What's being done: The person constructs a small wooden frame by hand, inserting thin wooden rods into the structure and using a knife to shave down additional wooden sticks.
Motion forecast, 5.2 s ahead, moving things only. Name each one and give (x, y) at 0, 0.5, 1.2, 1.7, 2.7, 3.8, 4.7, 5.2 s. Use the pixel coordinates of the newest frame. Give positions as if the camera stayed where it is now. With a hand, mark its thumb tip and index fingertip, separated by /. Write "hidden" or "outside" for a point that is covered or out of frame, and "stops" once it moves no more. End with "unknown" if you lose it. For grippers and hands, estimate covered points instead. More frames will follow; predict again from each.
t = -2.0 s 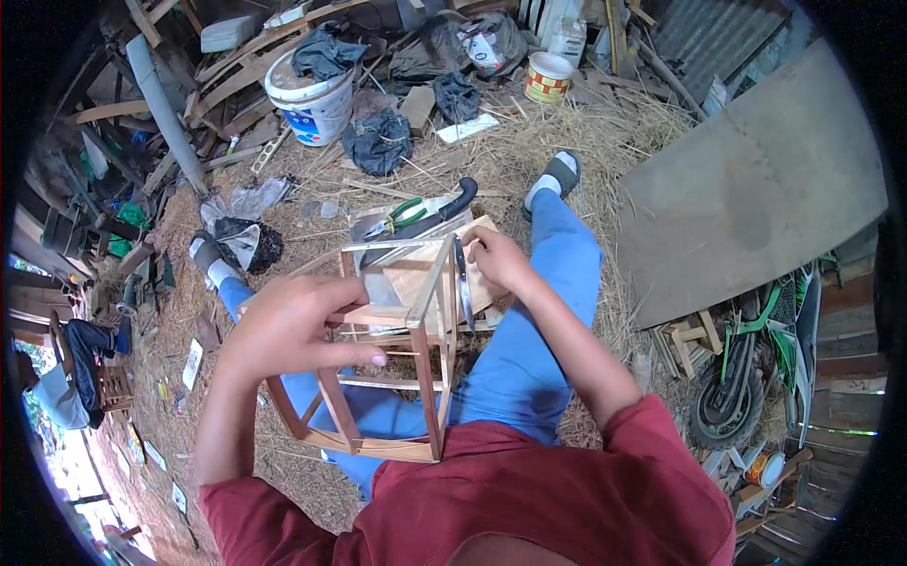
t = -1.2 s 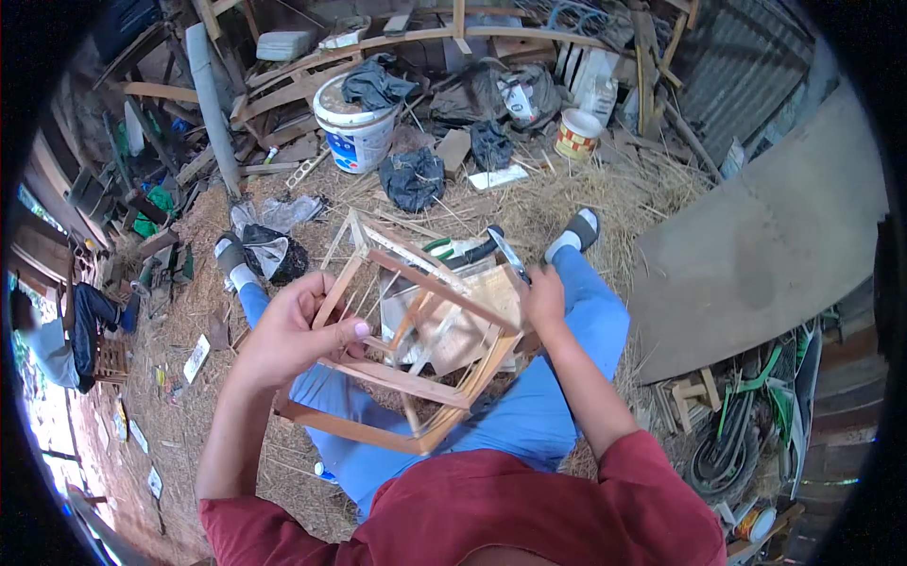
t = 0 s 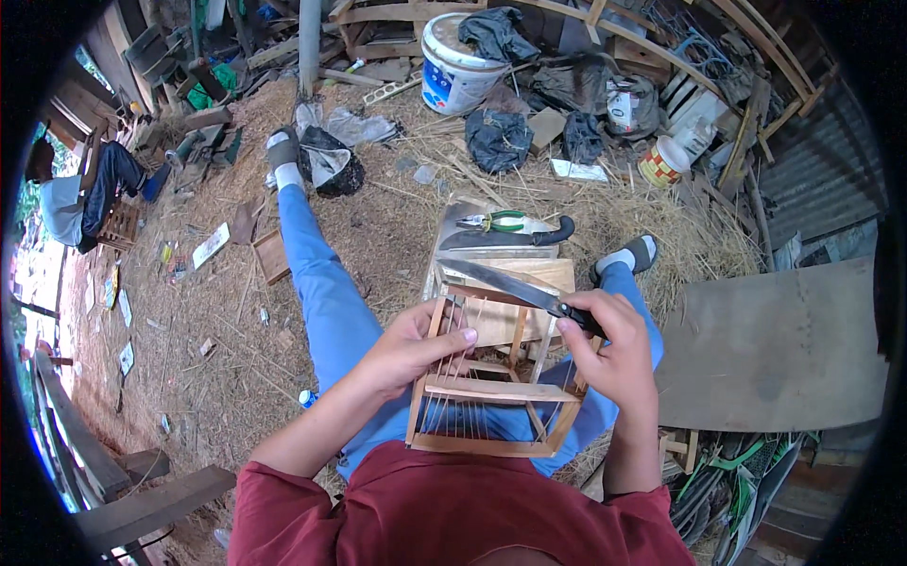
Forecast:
wooden cage frame: (493, 371) (497, 367) (477, 358) (473, 367) (477, 361) (482, 365) (480, 352) (481, 351)
black-handled knife: (527, 294) (499, 324) (496, 302) (464, 311) (455, 307) (443, 299) stops
left hand: (473, 332)/(463, 328) (456, 320)/(467, 313) (435, 323)/(411, 301) (436, 328)/(431, 314) (439, 317)/(450, 325) (431, 300)/(452, 321) (431, 308)/(444, 333) (434, 305)/(448, 331)
right hand: (563, 327)/(571, 307) (544, 353)/(547, 339) (538, 334)/(545, 315) (516, 337)/(523, 318) (513, 331)/(514, 312) (492, 322)/(505, 304) (490, 327)/(511, 316) (494, 326)/(506, 315)

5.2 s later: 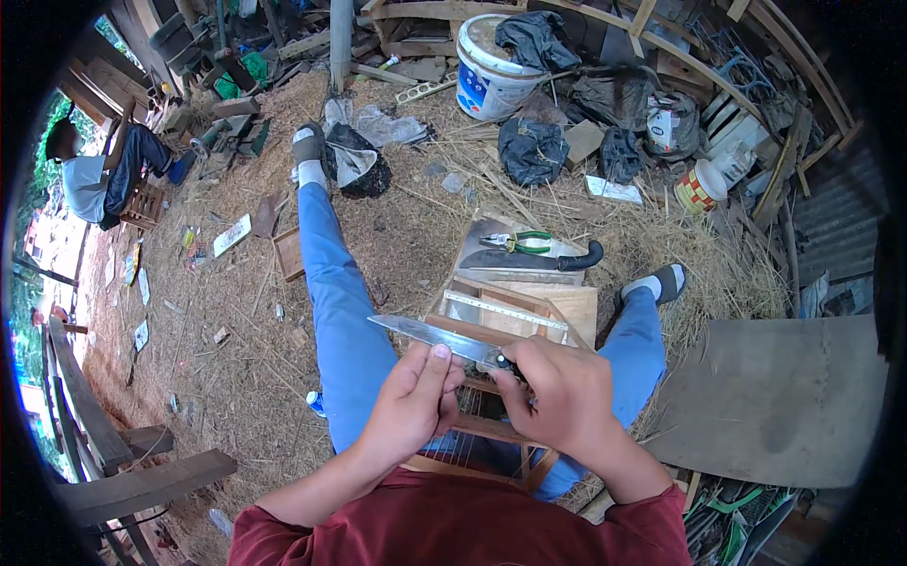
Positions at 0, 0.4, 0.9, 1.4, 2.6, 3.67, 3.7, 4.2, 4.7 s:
left hand: (441, 344)/(454, 372) (441, 345)/(453, 369) (441, 342)/(452, 369) (443, 348)/(461, 358) (433, 349)/(447, 341) (446, 355)/(450, 353) (446, 355)/(450, 354) (439, 352)/(444, 360) (443, 358)/(450, 356)
right hand: (501, 373)/(515, 365) (501, 373)/(525, 365) (499, 373)/(521, 367) (503, 374)/(524, 367) (510, 352)/(508, 329) (493, 340)/(498, 316) (493, 341)/(499, 317) (491, 340)/(504, 318) (497, 347)/(502, 324)

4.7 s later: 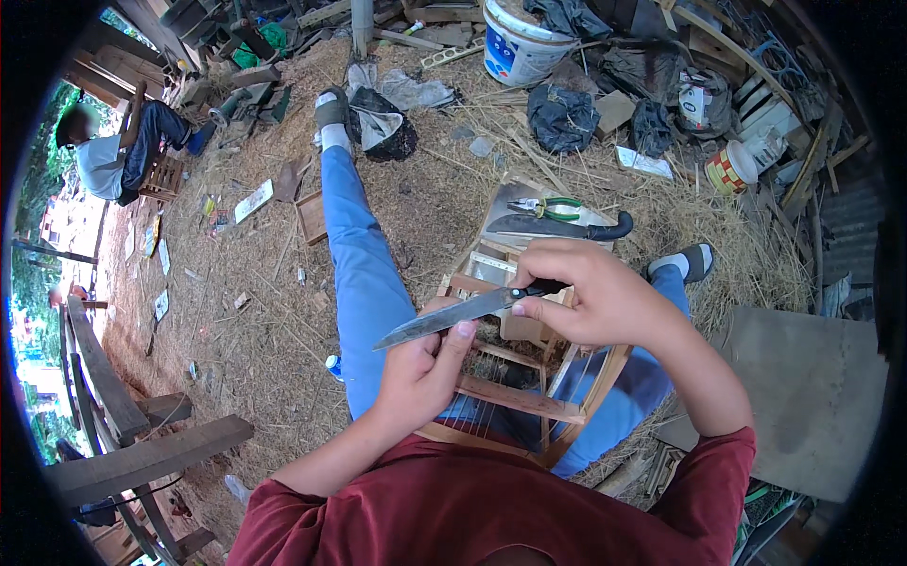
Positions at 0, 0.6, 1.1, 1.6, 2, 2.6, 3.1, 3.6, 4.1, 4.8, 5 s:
black-handled knife: (468, 310) (460, 311) (459, 302) (463, 308) (462, 313) (466, 313) (466, 309) (495, 259) (507, 315) (537, 297) (541, 302)
left hand: (468, 323)/(475, 321) (466, 320)/(475, 323) (461, 317)/(473, 334) (460, 320)/(467, 338) (461, 321)/(471, 336) (463, 320)/(480, 329) (461, 319)/(475, 333) (466, 316)/(480, 316) stops
right hand: (524, 313)/(530, 290) (520, 312)/(531, 287) (518, 312)/(534, 292) (518, 316)/(528, 296) (518, 319)/(530, 297) (522, 317)/(533, 296) (517, 319)/(529, 297) (534, 289)/(549, 272) (556, 352)/(579, 340) (582, 347)/(612, 339) (595, 346)/(627, 344)

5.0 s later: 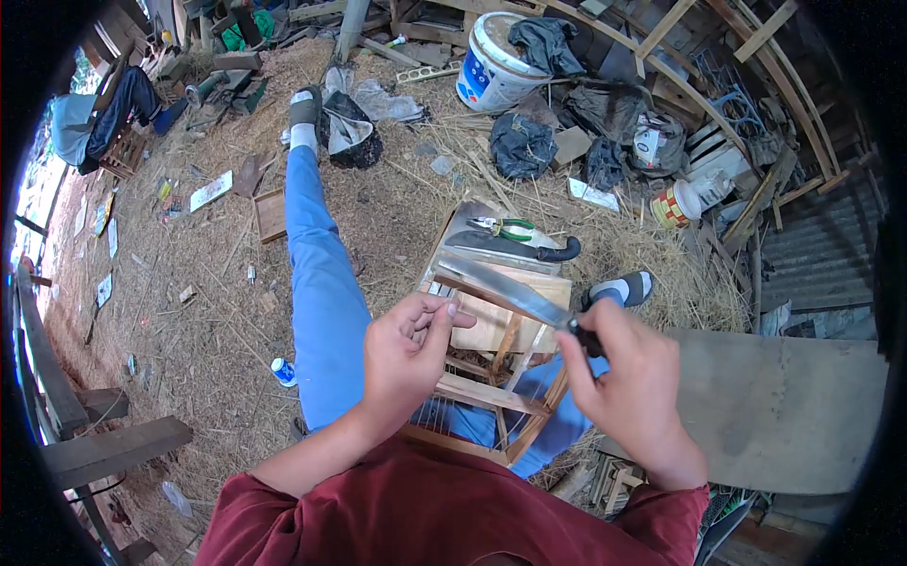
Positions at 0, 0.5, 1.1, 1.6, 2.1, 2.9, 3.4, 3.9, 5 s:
wooden cage frame: (482, 365) (486, 366) (485, 364) (493, 362) (484, 364) (481, 368) (495, 361) (495, 381) (501, 392)
black-handled knife: (519, 297) (502, 321) (500, 321) (592, 248) (541, 280) (536, 279) (544, 285) stops
thin wooden rod: (453, 300) hidden hidden hidden hidden hidden hidden (478, 348) (493, 366)
left hand: (449, 311)/(458, 312) (449, 305)/(455, 312) (448, 305)/(455, 310) (442, 297)/(449, 285) (436, 324)/(410, 266) (444, 317)/(442, 295) (458, 295)/(450, 283) (460, 315)/(462, 286) (462, 312)/(473, 293)
right hand: (568, 335)/(596, 332) (545, 353)/(569, 339) (541, 355)/(565, 344) (609, 280)/(629, 290) (545, 300)/(552, 300) (533, 310)/(532, 309) (611, 317)/(611, 309) (502, 327)/(506, 316) (536, 319)/(507, 343)

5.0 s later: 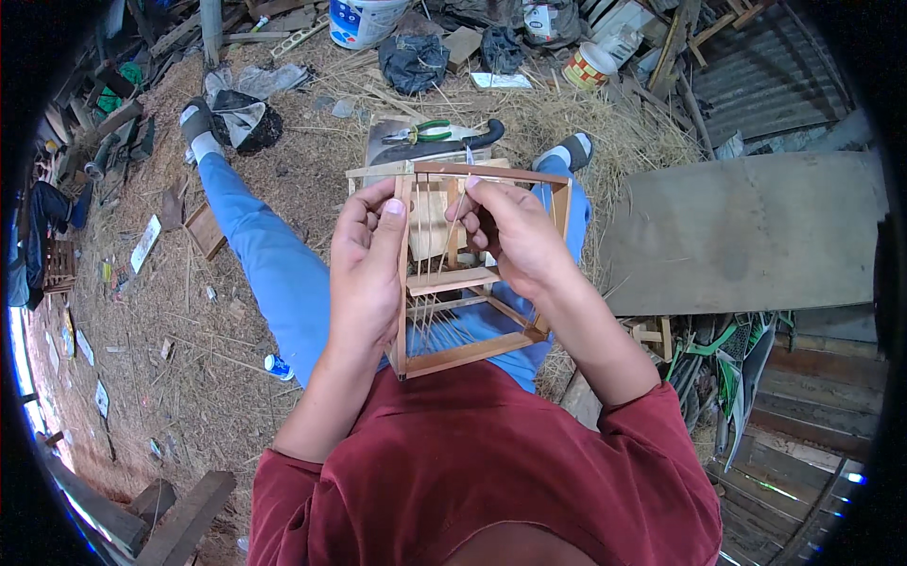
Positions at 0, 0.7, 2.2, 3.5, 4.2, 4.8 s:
wooden cage frame: (468, 266) (465, 268) (464, 261) (464, 266) (488, 177) (480, 143)
thin wooden rod: (448, 243) (446, 240) (437, 237) (435, 241) (441, 171) (422, 119)
left hand: (392, 200)/(399, 183) (394, 201)/(402, 185) (391, 198)/(398, 181) (389, 200)/(398, 184) (415, 115)/(429, 103) (406, 57)/(420, 74)
right hand: (470, 180)/(452, 214) (458, 181)/(447, 213) (440, 183)/(437, 210) (437, 195)/(430, 194) (522, 128)/(522, 113) (520, 104)/(520, 106)

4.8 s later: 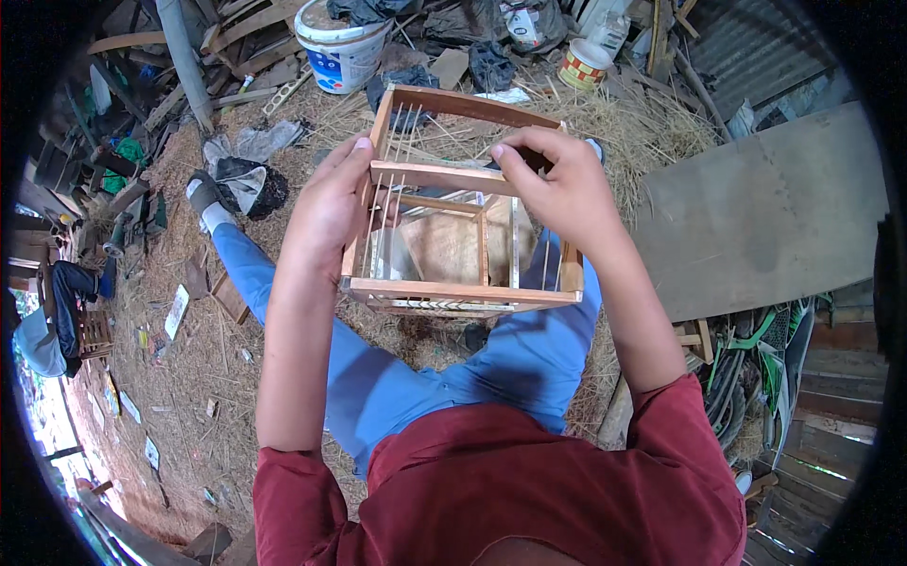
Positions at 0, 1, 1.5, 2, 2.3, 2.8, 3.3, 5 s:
wooden cage frame: (465, 205) (477, 230) (479, 235) (486, 234) (493, 236) (502, 239) (498, 241) (504, 278)
thin wooden rod: (400, 191) (420, 205) (421, 214) (432, 220) (440, 221) (453, 228) (458, 220) (503, 256)
left hand: (364, 130)/(389, 139) (389, 161)/(404, 152) (387, 169)/(405, 156) (394, 173)/(407, 158) (403, 175)/(413, 160) (417, 183)/(423, 164) (415, 186)/(422, 165) (455, 266)/(450, 219)
right hand: (499, 153)/(502, 151) (454, 129)/(458, 104) (456, 134)/(454, 110) (460, 140)/(461, 113) (467, 140)/(466, 112) (476, 144)/(478, 121) (493, 139)/(499, 114) (520, 205)/(512, 217)

